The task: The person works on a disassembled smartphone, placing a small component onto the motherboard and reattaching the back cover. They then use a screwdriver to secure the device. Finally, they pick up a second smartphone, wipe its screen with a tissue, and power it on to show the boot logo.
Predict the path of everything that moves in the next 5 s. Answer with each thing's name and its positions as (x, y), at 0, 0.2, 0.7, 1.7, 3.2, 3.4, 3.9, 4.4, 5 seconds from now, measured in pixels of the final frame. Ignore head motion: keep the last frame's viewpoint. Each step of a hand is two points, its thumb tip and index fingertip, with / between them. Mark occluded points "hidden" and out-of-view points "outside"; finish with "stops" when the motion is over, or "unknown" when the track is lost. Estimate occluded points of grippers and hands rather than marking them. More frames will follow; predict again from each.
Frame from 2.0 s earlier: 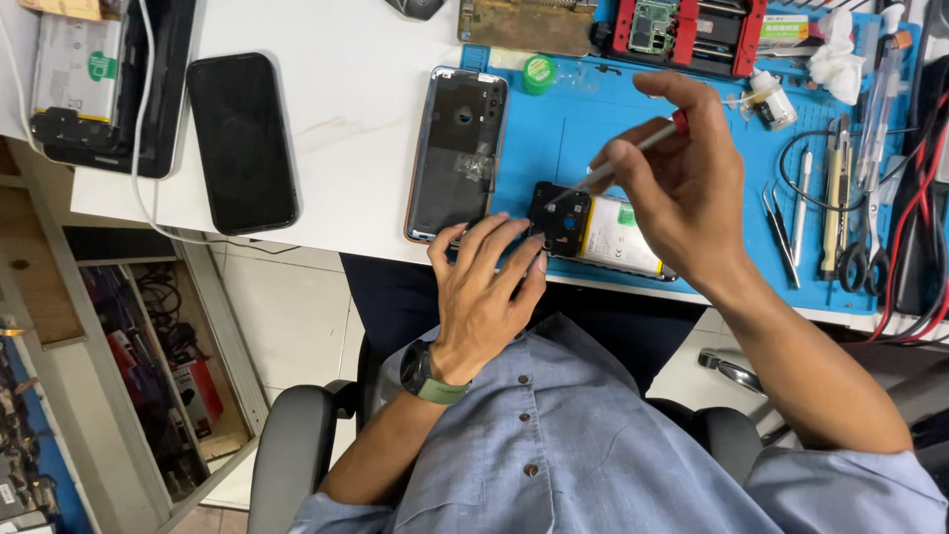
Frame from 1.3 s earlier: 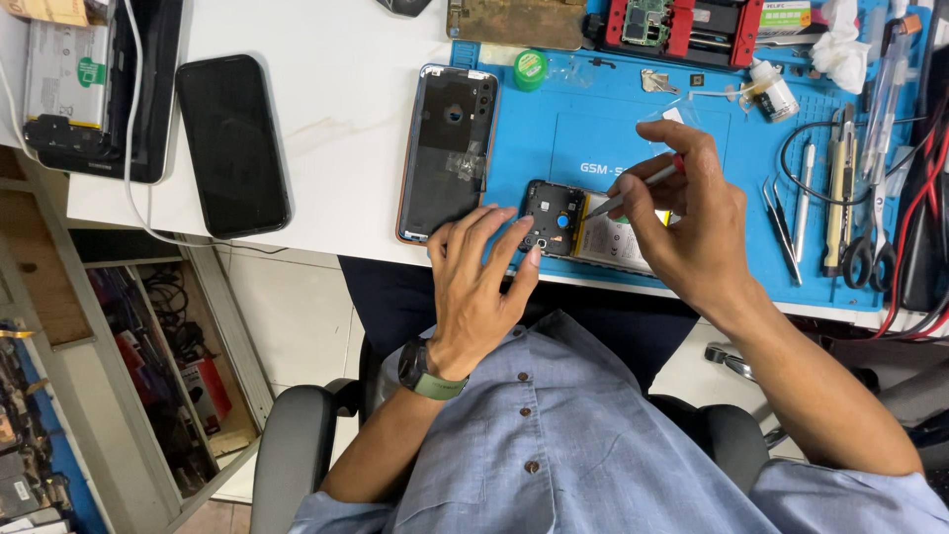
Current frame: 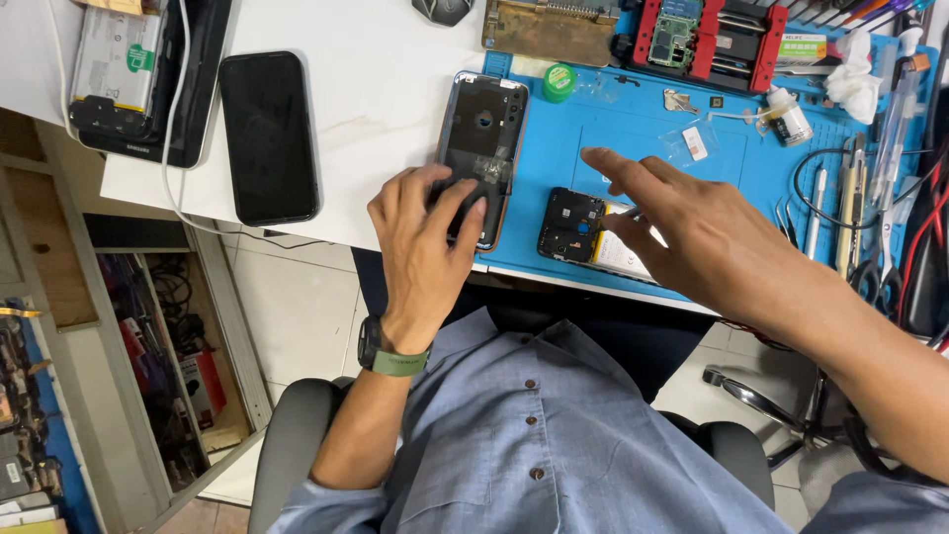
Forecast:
silver screwdriver with red cap: hidden hidden (671, 161) (652, 138) (919, 257) stops
black realme smartphone with open back: (609, 239) (609, 239) (609, 239) (609, 239) (618, 240) (617, 229) (579, 211) (570, 215) (654, 238)
small black SIM tray: (494, 169) (486, 165) (467, 155) (573, 133) (559, 131) stops
left hand: (483, 211)/(478, 194) (526, 208)/(499, 184) (452, 169)/(452, 183) (565, 140)/(554, 142) (580, 290)/(583, 191) (593, 284)/(563, 156) (605, 257)/(625, 215) (590, 251)/(594, 221) (695, 283)/(699, 252)
right hand: (615, 234)/(590, 173) (617, 237)/(591, 177) (619, 144)/(649, 79) (574, 161)/(580, 157) (609, 296)/(638, 215) (630, 264)/(628, 219) (594, 263)/(608, 239) (611, 271)/(639, 260) (698, 288)/(728, 286)

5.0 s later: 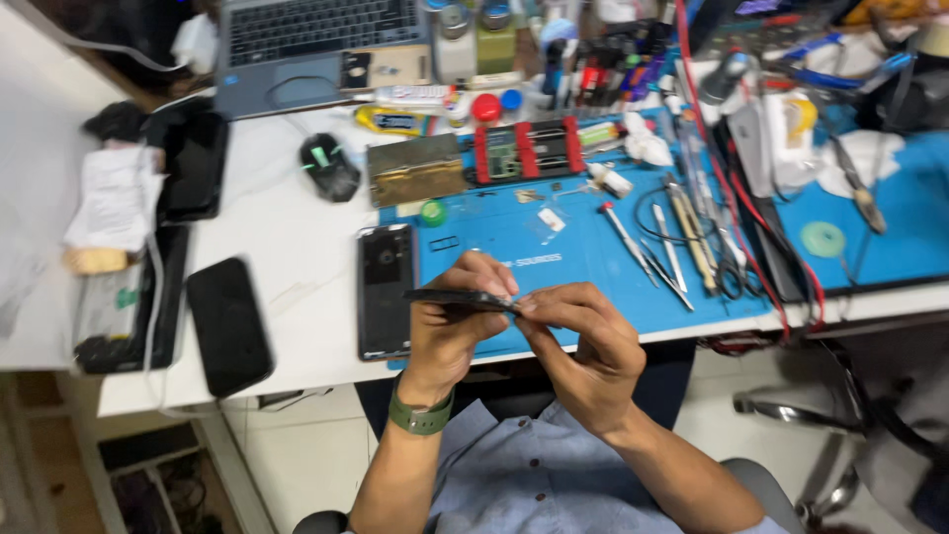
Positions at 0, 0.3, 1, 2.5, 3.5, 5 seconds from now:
black realme smartphone with open back: (489, 304) (566, 327) (870, 478) outside (761, 323) (482, 271)
left hand: (503, 328)/(493, 305) (590, 350)/(586, 328) outside/(914, 500) outside (830, 331)/(814, 312) (438, 271)/(519, 250)
right hand: (519, 329)/(528, 321) (607, 356)/(619, 345) outside outside (814, 353)/(833, 327) (618, 243)/(590, 268)

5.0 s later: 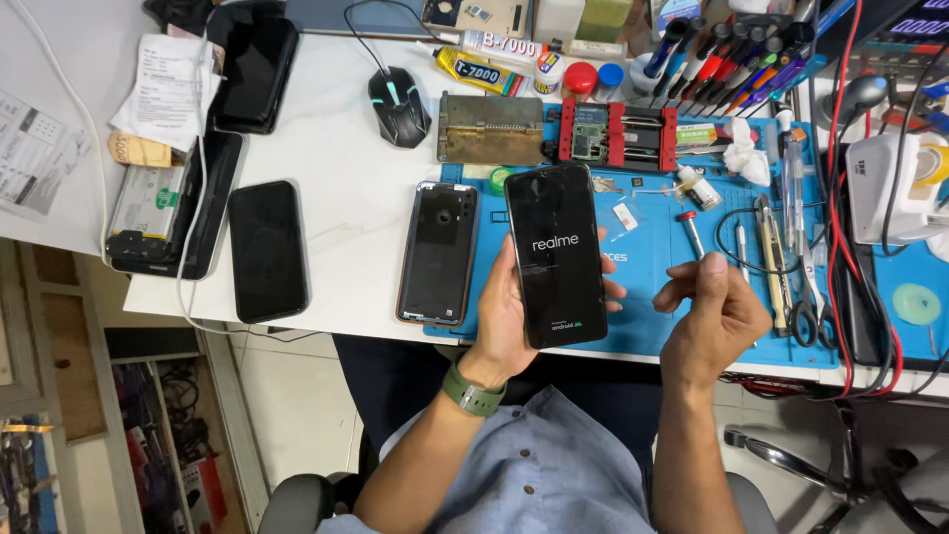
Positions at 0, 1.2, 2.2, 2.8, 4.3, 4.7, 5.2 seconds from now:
left hand: (512, 244)/(604, 244) (519, 247)/(584, 251) (522, 248)/(593, 259) (520, 245)/(595, 259) (525, 255)/(587, 254) stops
right hand: (715, 265)/(670, 283) (638, 291)/(618, 314) (652, 278)/(625, 300) stops

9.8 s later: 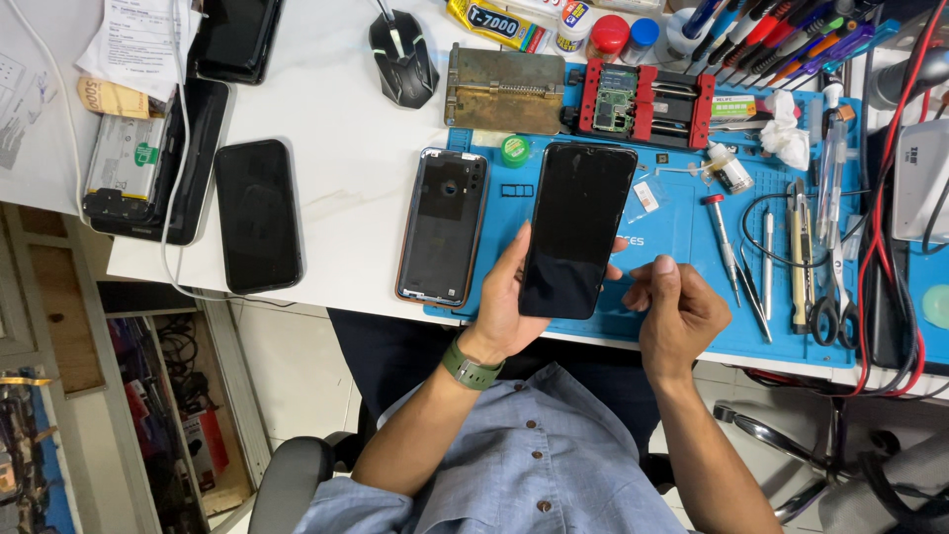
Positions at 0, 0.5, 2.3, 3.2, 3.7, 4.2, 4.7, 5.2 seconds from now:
black realme smartphone with open back: (575, 231) (575, 231) (558, 226) (549, 231) (580, 269) (590, 288) (586, 295) (580, 297)
crumpled white tissue: (784, 135) (784, 135) hidden hidden (599, 238) (645, 274) (613, 310) (602, 307)
left hand: (528, 231)/(594, 231) (528, 229)/(595, 232) (519, 222)/(580, 214) (506, 227)/(582, 212) (522, 256)/(594, 250) (536, 275)/(607, 266) (525, 277)/(584, 266) (517, 277)/(586, 264)

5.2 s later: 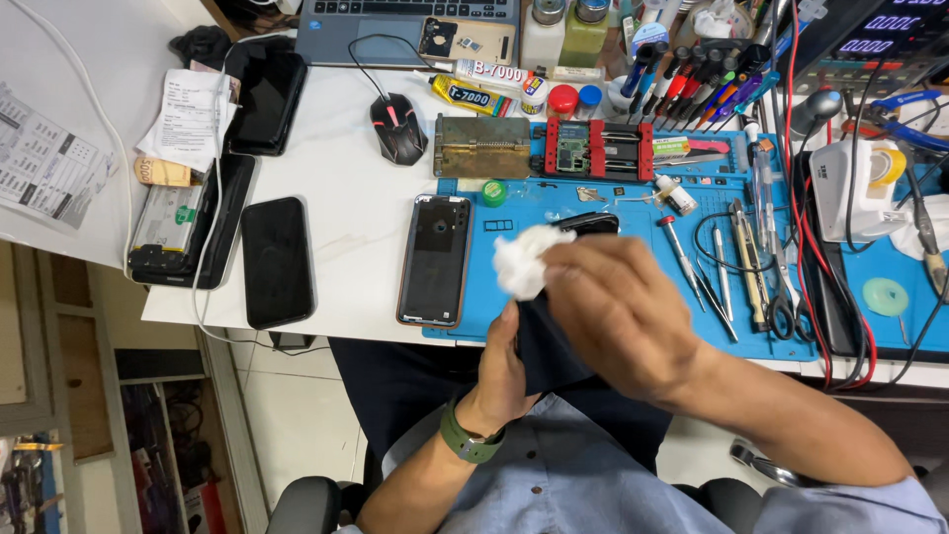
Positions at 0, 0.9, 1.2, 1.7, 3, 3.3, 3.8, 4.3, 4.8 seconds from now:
black realme smartphone with open back: (555, 311) (534, 283) (536, 283) (531, 282) (533, 312) (535, 306) (516, 297) (520, 302) (506, 287)
crumpled white tissue: (528, 260) (481, 305) (491, 304) (484, 314) (526, 232) (485, 289) (515, 259) (500, 231) (506, 287)
left hand: (498, 298)/(557, 283) (481, 313)/(531, 293) (485, 313)/(528, 296) (485, 324)/(520, 303) (471, 310)/(532, 283) (479, 321)/(542, 287) (456, 302)/(520, 264) (463, 294)/(524, 257) (460, 285)/(512, 260)
right hand: (543, 302)/(543, 297) (521, 319)/(513, 326) (533, 316)/(521, 312) (522, 322)/(516, 323) (540, 317)/(526, 301) (527, 324)/(514, 321) (548, 290)/(537, 284) (531, 262)/(528, 245) (541, 317)/(534, 301)

